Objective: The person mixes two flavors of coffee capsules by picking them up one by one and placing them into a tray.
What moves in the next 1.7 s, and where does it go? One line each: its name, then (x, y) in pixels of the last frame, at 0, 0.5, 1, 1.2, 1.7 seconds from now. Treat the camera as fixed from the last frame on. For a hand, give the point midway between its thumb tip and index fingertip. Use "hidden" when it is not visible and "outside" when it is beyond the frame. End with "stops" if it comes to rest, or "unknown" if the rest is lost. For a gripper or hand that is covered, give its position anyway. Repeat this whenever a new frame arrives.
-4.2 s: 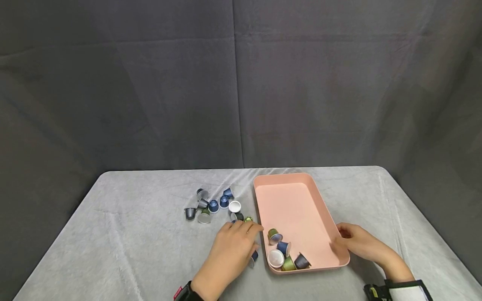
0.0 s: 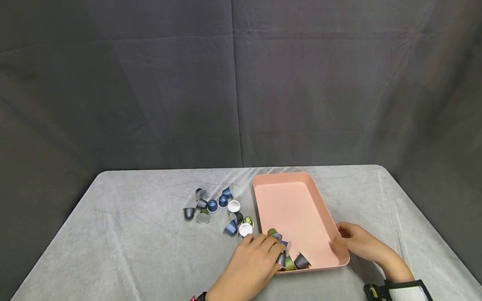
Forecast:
left hand: (281, 251) (277, 247) (270, 239) (265, 234) (254, 219)

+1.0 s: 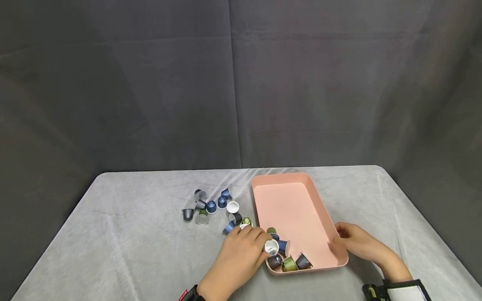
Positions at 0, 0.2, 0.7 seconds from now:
left hand: (269, 239) (264, 235) (252, 219)

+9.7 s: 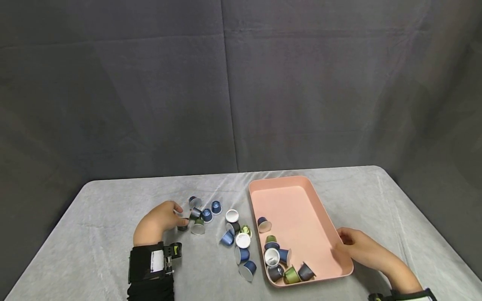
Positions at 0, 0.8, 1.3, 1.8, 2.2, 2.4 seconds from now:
dark gray coffee capsule: (182, 224) (183, 222) (182, 220) (174, 211) (178, 202) (183, 198)
left hand: (189, 213) (189, 222) (187, 216) (182, 208) (186, 198) (191, 193)

